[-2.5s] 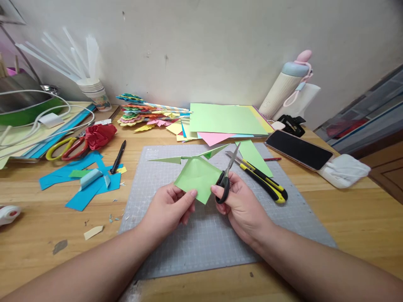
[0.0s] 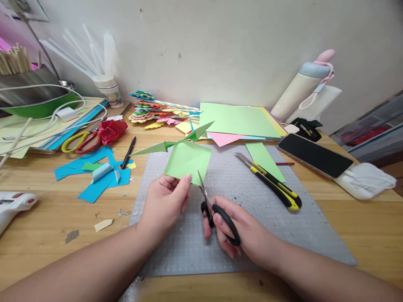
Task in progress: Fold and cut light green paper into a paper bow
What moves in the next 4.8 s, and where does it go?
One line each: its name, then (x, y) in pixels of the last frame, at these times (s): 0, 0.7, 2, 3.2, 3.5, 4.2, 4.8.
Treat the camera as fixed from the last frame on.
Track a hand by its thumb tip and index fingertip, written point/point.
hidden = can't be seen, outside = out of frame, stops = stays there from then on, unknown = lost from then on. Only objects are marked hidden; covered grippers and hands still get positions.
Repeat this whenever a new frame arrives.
folded light green paper: (187, 158) (185, 156) (193, 163) (198, 168) (200, 170) (202, 173) (206, 175)
black-handled scissors: (212, 210) (210, 206) (211, 205) (215, 205) (217, 206) (218, 202) (220, 201)
left hand: (191, 176)/(185, 195) (188, 172)/(183, 192) (199, 181)/(189, 203) (192, 179)/(188, 203) (195, 181)/(191, 204) (201, 183)/(193, 206) (205, 187)/(194, 209)
right hand: (209, 211)/(211, 220) (203, 213)/(213, 220) (207, 209)/(210, 219) (208, 207)/(210, 217) (209, 206)/(208, 214) (207, 206)/(207, 212) (212, 201)/(208, 208)

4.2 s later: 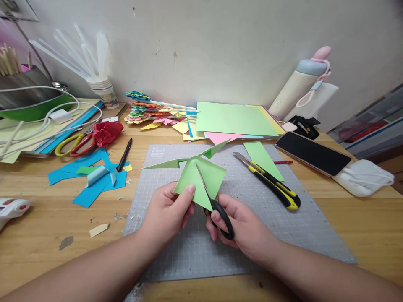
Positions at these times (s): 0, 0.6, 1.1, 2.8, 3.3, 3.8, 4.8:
folded light green paper: (199, 174) (202, 177) (201, 176) (194, 171) (211, 187) (191, 193) (203, 218)
black-handled scissors: (214, 206) (216, 205) (215, 203) (238, 173) stops
left hand: (197, 185)/(190, 209) (201, 189)/(191, 212) (200, 187)/(191, 211) (193, 181)/(188, 202) (202, 202)/(191, 251) (188, 196)/(177, 215) (192, 214)/(179, 230)

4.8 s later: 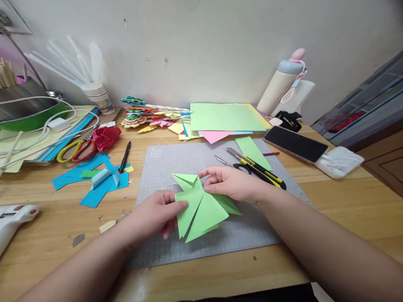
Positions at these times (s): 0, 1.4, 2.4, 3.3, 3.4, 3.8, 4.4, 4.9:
folded light green paper: (201, 206) (199, 192) (198, 192) (195, 195) (195, 196) (195, 196) (195, 195) (198, 205)
left hand: (192, 203)/(181, 218) (194, 215)/(199, 197) (189, 198)/(193, 193) (180, 191)/(189, 193) (175, 195)/(189, 192) (182, 202)/(193, 202) (190, 203)/(193, 206) (190, 207)/(196, 207)
right hand: (205, 189)/(196, 182) (220, 198)/(209, 198) (214, 205)/(202, 202) (209, 203)/(200, 196) (209, 203)/(200, 196) (209, 203)/(200, 197) (210, 203)/(200, 197) (210, 210)/(201, 207)

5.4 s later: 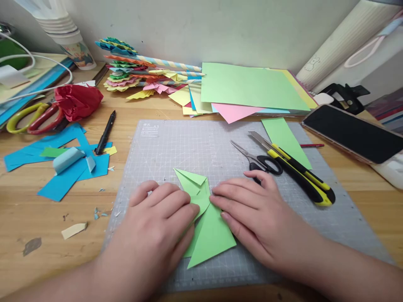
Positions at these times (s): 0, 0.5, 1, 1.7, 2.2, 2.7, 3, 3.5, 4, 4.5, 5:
folded light green paper: (205, 218) (204, 222) (205, 219) (205, 218) (204, 219) (203, 219) (202, 220) (197, 216) stops
left hand: (196, 215)/(200, 216) (198, 212)/(202, 216) (198, 207)/(199, 216) (194, 204)/(191, 214) (195, 206)/(190, 216) (194, 206)/(189, 216) (191, 206)/(181, 215) (189, 204)/(180, 215) (189, 204)/(180, 216) (184, 203)/(174, 212) (179, 199)/(176, 203)
right hand: (227, 214)/(211, 206) (228, 226)/(211, 220) (227, 229)/(214, 218) (231, 229)/(223, 229) (226, 231)/(211, 219) (224, 233)/(209, 214) (221, 231)/(208, 214) (219, 246)/(199, 231) (226, 243)/(215, 243) (226, 239)/(215, 240) (226, 240)/(211, 236)

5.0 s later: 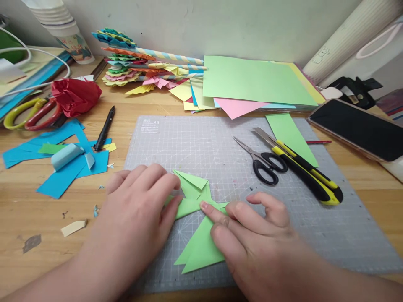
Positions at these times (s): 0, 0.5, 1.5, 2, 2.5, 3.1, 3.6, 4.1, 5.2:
folded light green paper: (198, 215) (197, 200) (202, 224) (202, 222) (211, 209) (212, 216) (211, 203) (207, 191) (208, 191)
left hand: (180, 197)/(177, 201) (187, 242)/(202, 222) (177, 235)/(195, 218) (187, 223)/(188, 217) (212, 245)/(189, 245) (207, 271)/(209, 237) (209, 263)/(213, 220) (201, 236)/(209, 213) (205, 235)/(209, 215)
right hand: (229, 240)/(213, 235) (223, 240)/(205, 213) (227, 218)/(218, 227) (234, 219)/(222, 225) (222, 245)/(217, 208) (229, 241)/(220, 217) (237, 200)/(229, 191) (237, 188)/(222, 179) (236, 197)/(231, 197)

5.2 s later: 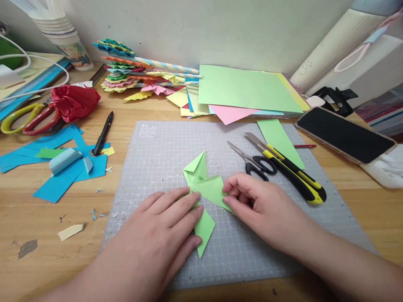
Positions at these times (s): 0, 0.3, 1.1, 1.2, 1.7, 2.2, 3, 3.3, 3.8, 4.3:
folded light green paper: (204, 193) (204, 193) (204, 193) (205, 193) (203, 194) (203, 194) (203, 197) (201, 201) (199, 208) (198, 205)
left hand: (201, 234)/(205, 216) (202, 234)/(207, 215) (201, 233)/(205, 214) (201, 233)/(206, 214) (201, 228)/(204, 216) (201, 229)/(204, 215) (193, 211)/(203, 207) (192, 217)/(201, 214) (194, 208)/(189, 211) (192, 199)/(192, 204)
right hand: (230, 199)/(226, 198) (228, 199)/(226, 198) (221, 188)/(218, 176) (220, 188)/(216, 177) (219, 189)/(222, 185) (220, 188)/(222, 186) (232, 195)/(214, 196) (222, 205)/(210, 207) (210, 203)/(202, 204) (208, 194)/(206, 202)

